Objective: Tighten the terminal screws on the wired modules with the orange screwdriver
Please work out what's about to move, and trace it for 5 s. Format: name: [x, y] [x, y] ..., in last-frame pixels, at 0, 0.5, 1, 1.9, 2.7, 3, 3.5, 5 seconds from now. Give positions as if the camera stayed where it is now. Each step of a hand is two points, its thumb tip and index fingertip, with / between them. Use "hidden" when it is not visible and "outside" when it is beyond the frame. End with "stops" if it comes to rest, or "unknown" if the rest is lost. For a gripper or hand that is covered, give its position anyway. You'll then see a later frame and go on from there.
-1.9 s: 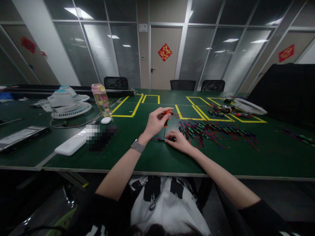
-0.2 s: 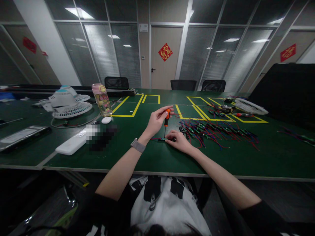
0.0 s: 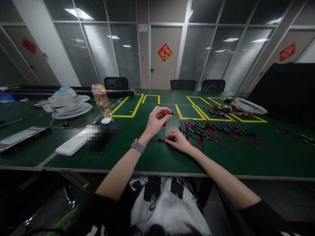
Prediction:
left hand: [172, 115]/[171, 112] [171, 115]/[171, 112] [169, 113]/[169, 109] [166, 110]/[171, 104] [168, 112]/[169, 106] [166, 111]/[172, 107] [169, 112]/[168, 111] [167, 111]/[173, 107]

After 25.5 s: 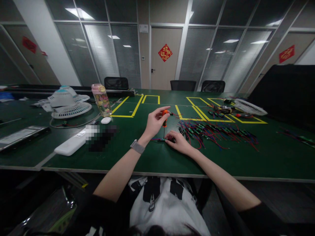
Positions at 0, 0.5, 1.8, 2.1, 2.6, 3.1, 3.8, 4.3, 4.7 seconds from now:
left hand: [170, 115]/[170, 108] [165, 112]/[167, 104] [164, 111]/[167, 105] [169, 114]/[169, 109] [168, 113]/[169, 107] [161, 110]/[166, 104] [164, 112]/[166, 105] [162, 110]/[168, 105] [165, 111]/[169, 109]

